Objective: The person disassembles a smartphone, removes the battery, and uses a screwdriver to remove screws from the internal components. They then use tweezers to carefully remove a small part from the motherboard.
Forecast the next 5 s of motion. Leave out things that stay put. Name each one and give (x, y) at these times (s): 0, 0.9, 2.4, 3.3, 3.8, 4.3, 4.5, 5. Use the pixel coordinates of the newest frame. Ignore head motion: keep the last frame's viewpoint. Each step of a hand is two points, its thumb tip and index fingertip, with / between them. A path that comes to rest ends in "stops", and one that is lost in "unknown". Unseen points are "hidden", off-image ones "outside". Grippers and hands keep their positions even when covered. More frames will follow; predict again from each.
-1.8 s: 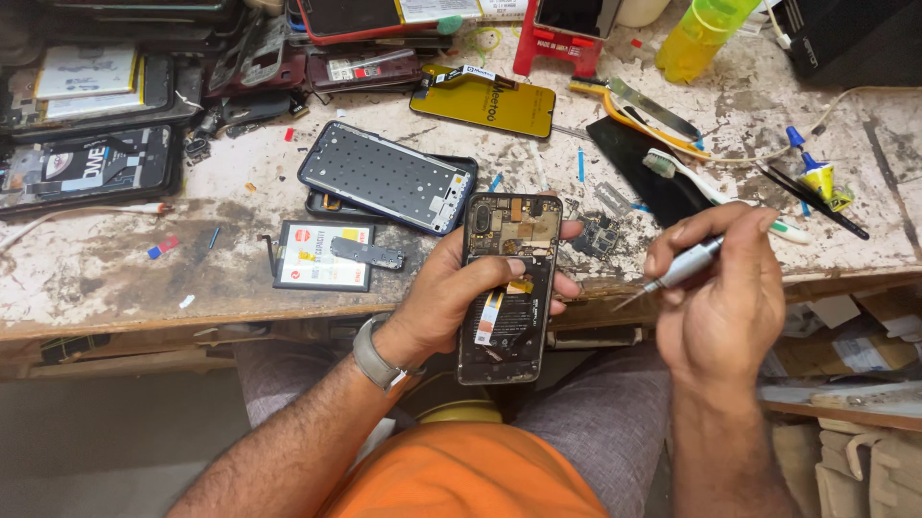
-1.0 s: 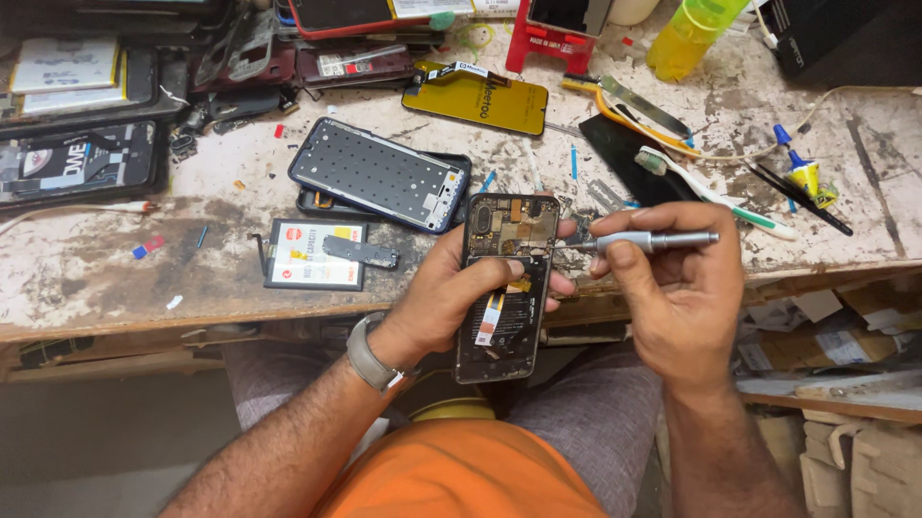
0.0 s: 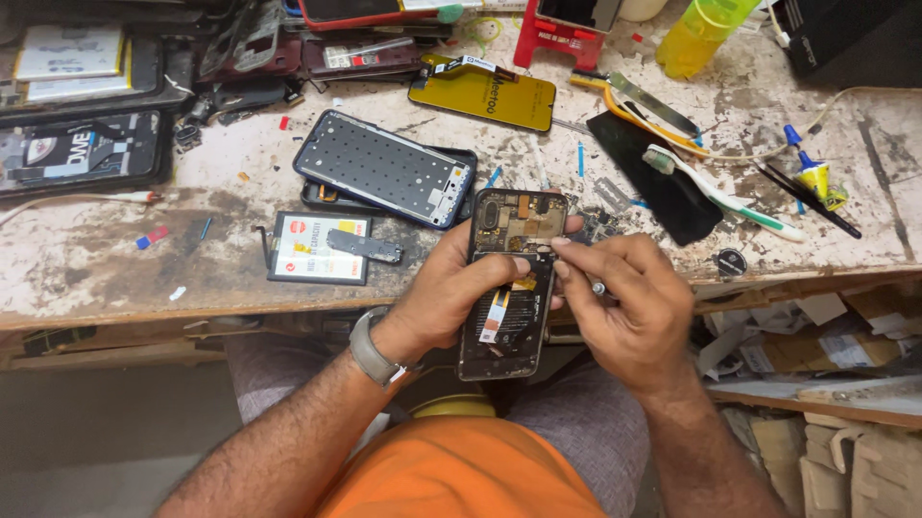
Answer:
silver precision screwdriver: (588, 281) (585, 279) (640, 295) (579, 304) (602, 308) (613, 297) (580, 309) (574, 314)
left hand: (518, 261)/(553, 214) (524, 269)/(557, 204) (521, 268)/(554, 197) (519, 264)/(550, 198) (520, 262)/(549, 197) (517, 265)/(543, 194) (521, 263)/(548, 201) (513, 262)/(546, 204)
right hand: (558, 267)/(558, 243) (555, 276)/(557, 244) (610, 303)/(655, 283) (559, 320)/(576, 312) (569, 313)/(595, 310) (587, 304)/(600, 289) (555, 322)/(556, 308) (562, 332)/(557, 318)

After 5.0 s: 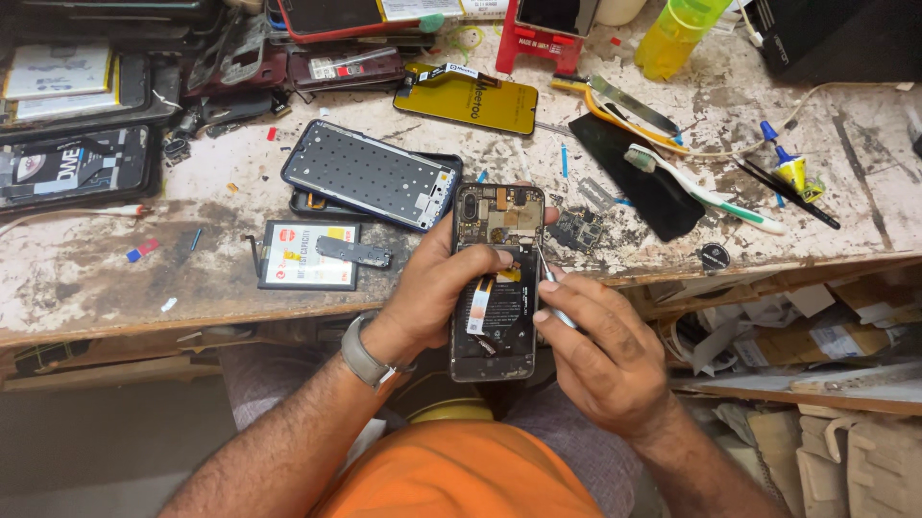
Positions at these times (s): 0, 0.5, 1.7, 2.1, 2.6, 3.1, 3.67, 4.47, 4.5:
silver precision screwdriver: (559, 308) (587, 291) (644, 279) (653, 228) (629, 215) (626, 179) (617, 158) (630, 186) (618, 190)
left hand: (498, 258)/(529, 201) (503, 264)/(530, 197) (504, 266)/(532, 198) (503, 273)/(534, 198) (504, 274)/(535, 200) (506, 278)/(535, 204) stops
right hand: (548, 326)/(541, 312) (571, 303)/(579, 292) (640, 277)/(683, 233) (672, 213)/(719, 168) (618, 216)/(682, 184) (622, 167)/(656, 133) (598, 156)/(618, 105) (612, 192)/(626, 149) (602, 198)/(610, 162)

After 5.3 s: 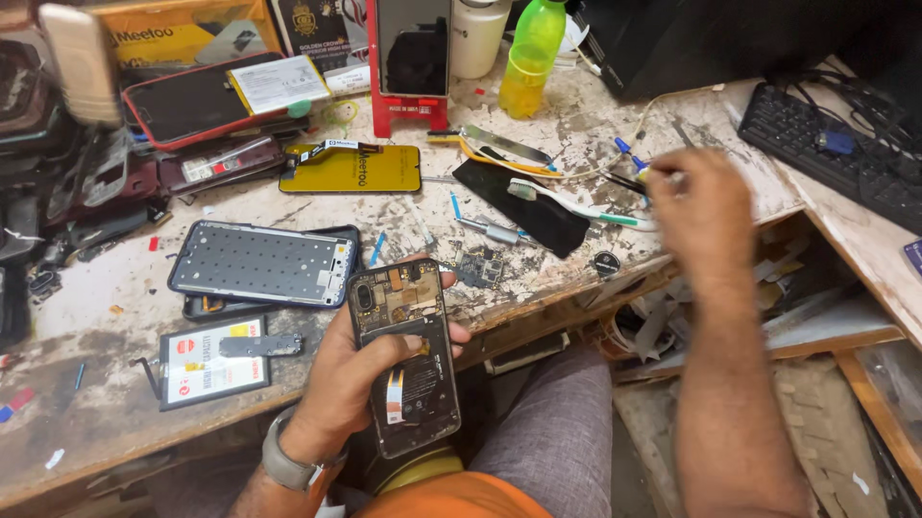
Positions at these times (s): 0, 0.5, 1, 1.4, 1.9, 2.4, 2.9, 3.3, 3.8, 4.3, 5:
opened black smartphone: (405, 357) (413, 348) (412, 346) (413, 346) (417, 346) (418, 347) (419, 348) (417, 347) (414, 345) (416, 341) (418, 338)
black tweezers: (634, 186) (630, 189) (628, 179) (473, 277) (441, 273) (461, 267) (444, 271) (447, 268) (484, 308) (477, 311) (463, 310)
yellow glue tube with blue nozzle: (637, 163) (633, 164) (618, 191) stops
left hand: (409, 343)/(426, 274) (413, 335)/(430, 257) (410, 336)/(431, 257) (414, 335)/(434, 256) (421, 335)/(433, 258) (422, 334)/(441, 271) (424, 335)/(442, 270) (423, 334)/(442, 272) (416, 329)/(438, 265) (420, 330)/(438, 261) (422, 322)/(430, 256)
right hand: (646, 182)/(650, 172) (626, 194)/(634, 181) (627, 163)/(638, 157) (493, 277)/(488, 248) (487, 278)/(478, 256) (491, 267)/(490, 253) (496, 270)/(479, 252) (488, 261)/(484, 246) (495, 308)/(501, 287) (489, 315)/(491, 291) (476, 304)/(483, 287)

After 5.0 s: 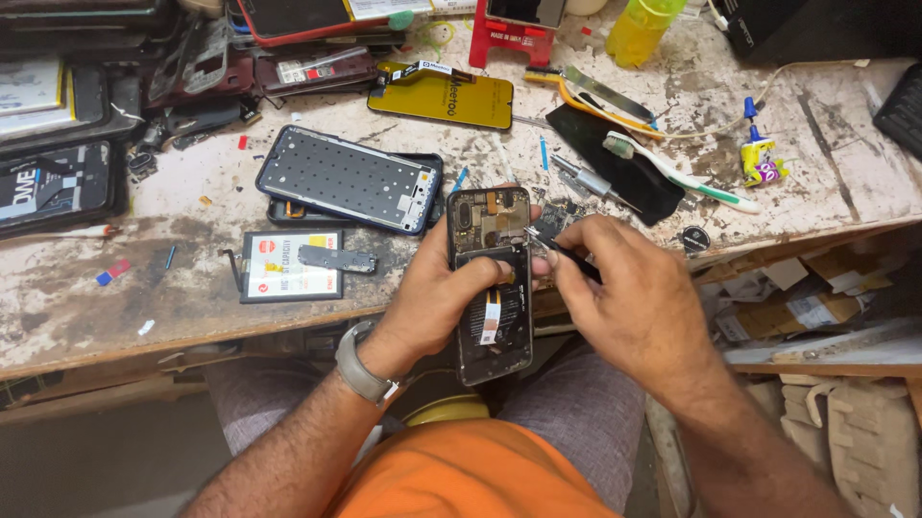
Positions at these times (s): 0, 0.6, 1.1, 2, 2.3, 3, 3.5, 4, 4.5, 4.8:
opened black smartphone: (491, 285) (490, 282) (492, 285) (489, 283) (492, 284) (496, 284) (496, 280) (492, 279) (492, 265) (489, 265)
black tweezers: (572, 258) (595, 259) (561, 246) (561, 249) (582, 244) (554, 242) (571, 255) (583, 265) (588, 269) (576, 262)
left hand: (498, 269)/(516, 202) (495, 266)/(515, 199) (500, 269)/(516, 200) (497, 265)/(512, 201) (498, 268)/(515, 200) (504, 270)/(515, 200) (504, 267)/(512, 204) (502, 268)/(512, 189) (520, 256)/(507, 206) (519, 258)/(505, 210)
right hand: (559, 259)/(569, 242) (570, 255)/(571, 229) (566, 261)/(570, 239) (559, 260)/(564, 245) (575, 249)/(578, 232) (568, 260)/(578, 245) (555, 248)/(578, 248) (571, 264)/(592, 253) (568, 267)/(584, 248) (561, 260)/(570, 240)

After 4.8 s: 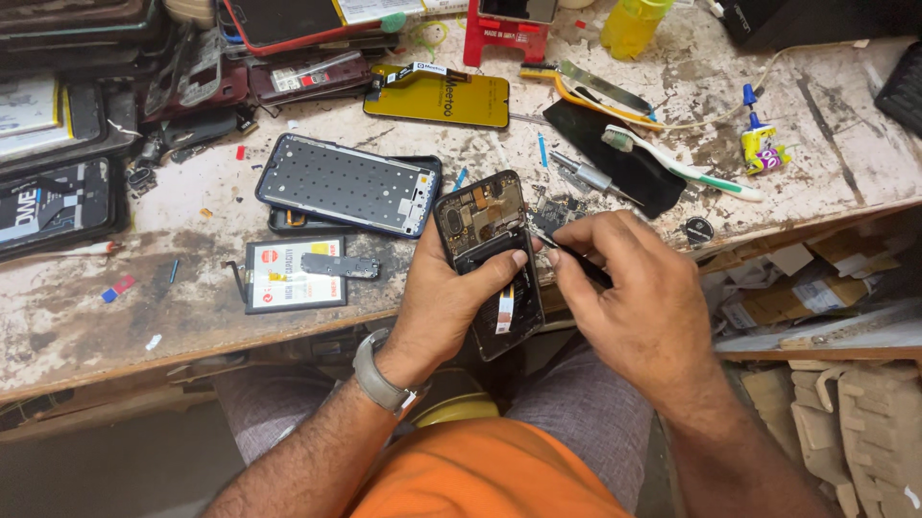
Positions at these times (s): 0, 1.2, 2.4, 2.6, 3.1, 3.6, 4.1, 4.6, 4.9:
black tweezers: (576, 259) (576, 259) (578, 340) (606, 305) (575, 253) (547, 239) (552, 251) (561, 249) (549, 246)
right hand: (561, 257)/(569, 237) (561, 259)/(570, 234) (565, 362)/(557, 347) (600, 320)/(595, 303) (554, 247)/(558, 227) (547, 248)/(560, 231) (531, 240)/(559, 242) (547, 248)/(572, 235) (543, 248)/(565, 230)

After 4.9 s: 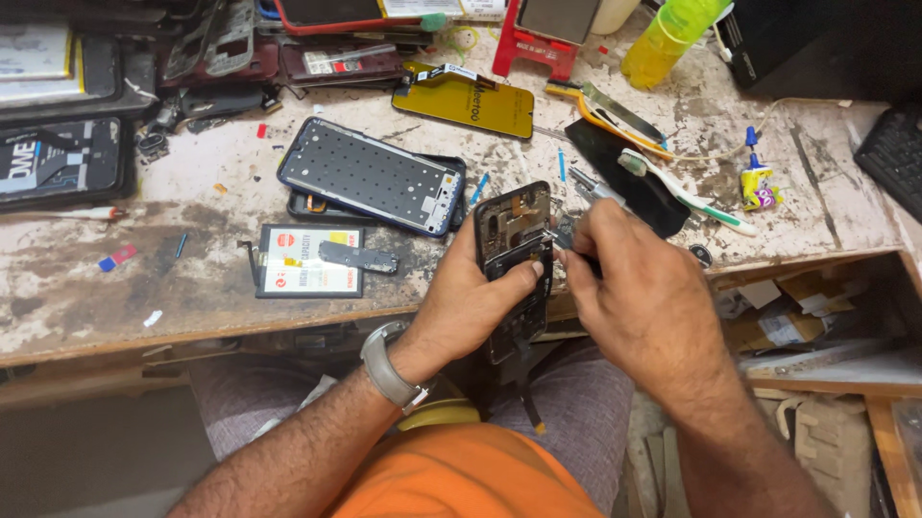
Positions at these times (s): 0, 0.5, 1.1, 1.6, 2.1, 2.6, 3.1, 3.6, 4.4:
opened black smartphone: (513, 270) (514, 271) (506, 274) (496, 265) (475, 267) (480, 262) (480, 258) (479, 253) (479, 251)
black tweezers: (575, 253) (584, 270) (628, 327) (551, 293) (488, 266) (466, 273) (464, 268) (491, 323) (501, 322)
left hand: (535, 270)/(526, 215) (535, 267)/(528, 216) (525, 271)/(524, 206) (517, 264)/(509, 209) (369, 203)/(506, 195) (385, 204)/(515, 199) (392, 218)/(504, 198) (383, 219)/(489, 190) (374, 216)/(495, 192)
right hand: (567, 255)/(593, 240) (561, 258)/(598, 255) (577, 331)/(594, 295) (557, 351)/(561, 324) (500, 289)/(506, 257) (473, 297)/(501, 277) (478, 295)/(509, 268) (460, 305)/(496, 301) (468, 311)/(501, 305)

